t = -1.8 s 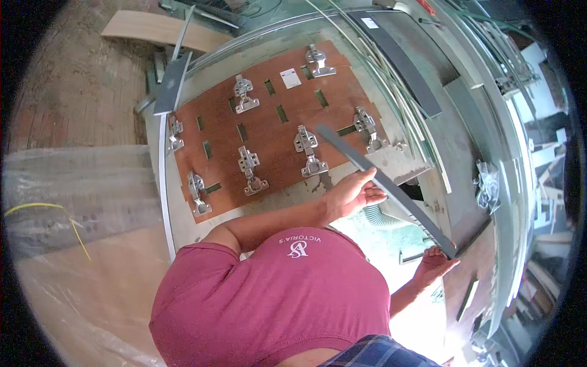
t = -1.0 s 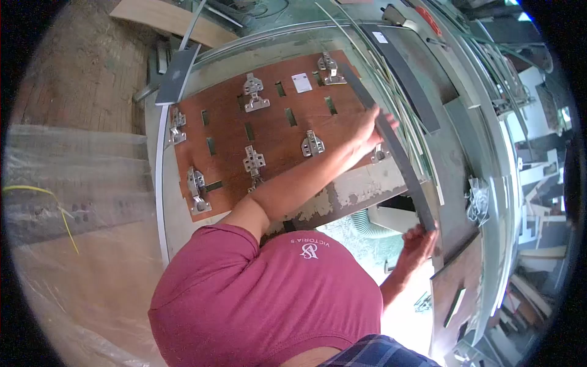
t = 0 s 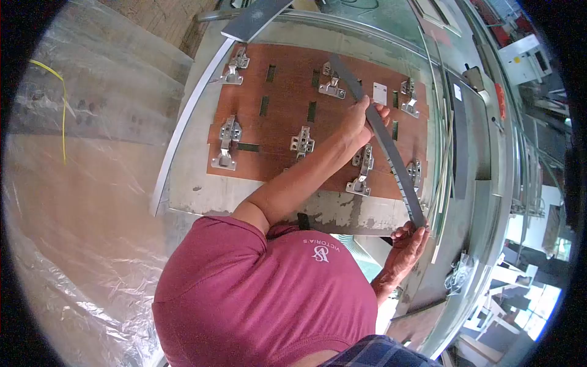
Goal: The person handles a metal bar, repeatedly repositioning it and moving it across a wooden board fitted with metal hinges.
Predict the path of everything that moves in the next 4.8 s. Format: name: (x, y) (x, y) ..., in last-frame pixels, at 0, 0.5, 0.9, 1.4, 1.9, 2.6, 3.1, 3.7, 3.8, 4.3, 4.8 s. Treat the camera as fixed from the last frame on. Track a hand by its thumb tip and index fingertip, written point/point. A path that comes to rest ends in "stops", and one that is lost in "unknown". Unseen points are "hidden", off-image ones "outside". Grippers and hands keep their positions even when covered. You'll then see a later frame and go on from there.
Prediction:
long flat dark gray metal bar: (385, 139) (352, 122) (309, 111) (306, 115) (319, 156) (380, 204) (407, 231) (427, 252) (426, 255) (436, 196) (423, 166)
left hand: (365, 95)/(374, 102) (318, 77)/(329, 82) (274, 75)/(284, 76) (273, 91)/(285, 92) (285, 141)/(299, 136) (364, 190)/(372, 193) (405, 213)/(405, 220) (434, 227)/(435, 232) (432, 228)/(433, 235) (437, 151)/(440, 158) (420, 125)/(424, 132)
right hand: (425, 230)/(421, 216) (411, 209)/(406, 193) (377, 182)/(375, 168) (399, 186)/(392, 173) (425, 195)/(414, 180) (437, 258)/(431, 239) (435, 297)/(434, 278) (420, 321)/(424, 305) (417, 322)/(422, 307) (428, 292)/(429, 265) (430, 265)/(432, 246)

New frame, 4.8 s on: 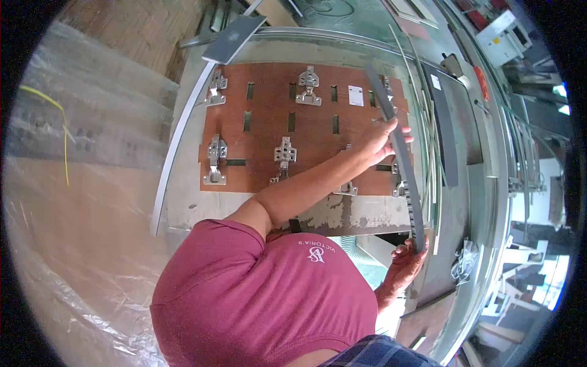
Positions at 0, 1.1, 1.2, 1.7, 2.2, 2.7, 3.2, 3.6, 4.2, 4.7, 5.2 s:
long flat dark gray metal bar: (403, 157) (284, 114) (288, 111) (293, 159) (353, 203) (370, 241) (379, 239) (374, 229) (373, 150) (340, 150) (315, 160)
left hand: (394, 118)/(400, 124) (249, 88)/(258, 85) (253, 88)/(262, 85) (258, 150)/(268, 140) (334, 184)/(344, 183) (368, 215)/(370, 220) (397, 214)/(396, 220) (398, 196)/(396, 206) (380, 131)/(386, 144) (343, 140)/(353, 152) (316, 146)/(328, 155)
right hand: (426, 253)/(426, 235) (353, 164)/(349, 153) (367, 164)/(363, 150) (401, 182)/(392, 169) (431, 272)/(427, 255) (382, 332)/(383, 318) (347, 311)/(342, 304) (336, 294)/(332, 280) (355, 213)/(349, 199) (342, 231)/(336, 218) (326, 234)/(321, 221)

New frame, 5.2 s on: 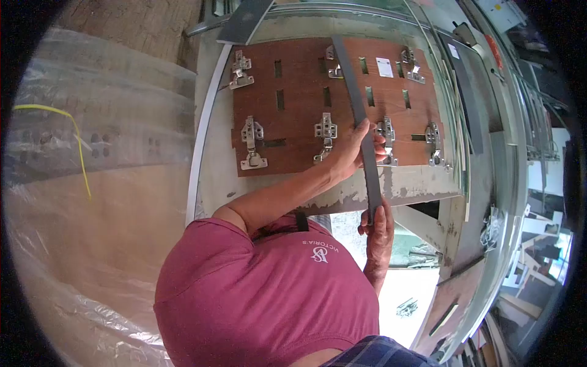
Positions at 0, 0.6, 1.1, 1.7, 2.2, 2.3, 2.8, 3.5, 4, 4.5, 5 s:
long flat dark gray metal bar: (364, 134) (295, 127) (298, 131) (311, 178) (313, 181) (315, 181) (358, 183) (386, 201) (412, 195) (412, 146) (394, 156)
left hand: (364, 120)/(374, 128) (288, 114)/(304, 116) (290, 122)/(311, 126) (308, 159)/(323, 172) (309, 162)/(323, 173) (314, 163)/(327, 175) (368, 170)/(376, 186) (402, 197)/(393, 210) (430, 187)/(422, 195) (429, 124)/(425, 134) (410, 125)/(408, 135)
right hand: (385, 207)/(372, 195) (343, 190)/(333, 182) (360, 204)/(349, 193) (382, 228)/(371, 223) (383, 229)/(370, 226) (384, 233)/(371, 229) (397, 254)/(387, 246) (375, 270)/(367, 264) (384, 239)/(372, 232) (398, 203)/(389, 197) (386, 215)/(378, 203)

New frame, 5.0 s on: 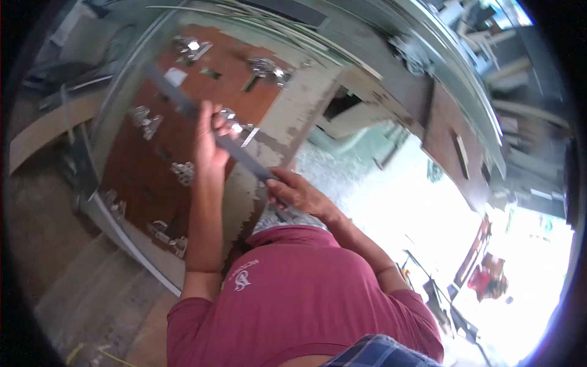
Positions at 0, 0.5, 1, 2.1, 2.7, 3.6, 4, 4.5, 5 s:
long flat dark gray metal bar: (223, 140) (200, 156) (181, 185) (212, 229) (218, 217) (251, 184) (267, 176) (274, 167) (293, 146)
left hand: (206, 106)/(216, 111) (189, 132)/(200, 139) (164, 163)/(178, 163) (202, 223)/(213, 216) (210, 207)/(224, 205) (253, 172)/(265, 176) (270, 157)/(276, 165) (279, 148)/(285, 155) (289, 120)/(296, 128)
right hand: (272, 184)/(265, 177) (254, 202)/(250, 189) (239, 220)/(235, 208) (274, 223)/(273, 217) (287, 224)/(282, 216) (316, 224)/(308, 214) (316, 226)/(307, 214) (319, 226)/(310, 210) (319, 209)/(312, 196)

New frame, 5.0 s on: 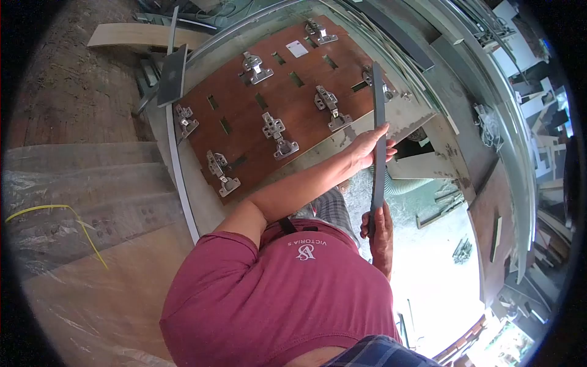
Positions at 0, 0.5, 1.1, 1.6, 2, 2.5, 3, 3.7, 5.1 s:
long flat dark gray metal bar: (381, 147) (377, 137) (337, 76) (332, 81) (300, 100) (280, 117) (280, 117) (225, 155) (273, 179)
left hand: (386, 125)/(386, 135) (380, 113)/(384, 124) (332, 70)/(347, 76) (329, 74)/(341, 82) (295, 98)/(314, 100) (277, 118)/(296, 116) (277, 119)/(295, 118) (214, 147)/(232, 141) (251, 169)/(266, 167)
right hand: (381, 207)/(375, 197) (382, 200)/(374, 189) (348, 119)/(337, 121) (343, 121)/(333, 121) (322, 152)/(317, 144) (309, 164)/(304, 156) (307, 165)/(303, 157) (268, 187)/(266, 178) (340, 195)/(338, 196)

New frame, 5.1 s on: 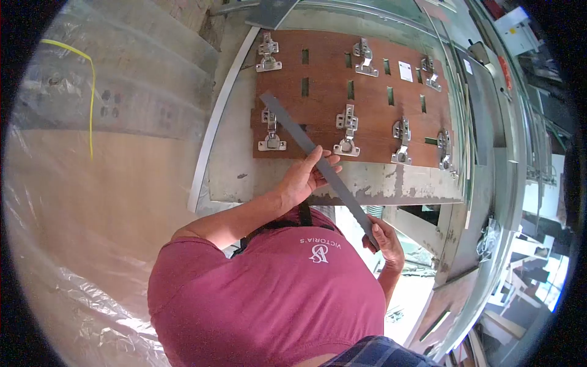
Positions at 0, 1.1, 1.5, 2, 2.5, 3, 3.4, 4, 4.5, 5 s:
long flat dark gray metal bar: (327, 170) (400, 201) (427, 198) (422, 199) (430, 167) (437, 123) (435, 124) (382, 125) (379, 121) (309, 110)
left hand: (316, 148)/(328, 154) (412, 178)/(410, 187) (444, 181)/(438, 186) (427, 183)/(427, 199) (433, 143)/(437, 161) (432, 95)/(442, 114) (430, 94)/(441, 114) (375, 99)/(390, 113) (371, 96)/(387, 110) (292, 86)/(315, 91)
right hand: (377, 224)/(364, 219) (389, 268)/(379, 251) (400, 258)/(388, 241) (401, 247)/(392, 234) (416, 222)/(412, 206) (439, 170)/(428, 158) (435, 168)/(427, 156) (388, 188)/(384, 172) (384, 187)/(382, 172) (337, 173)/(335, 156)

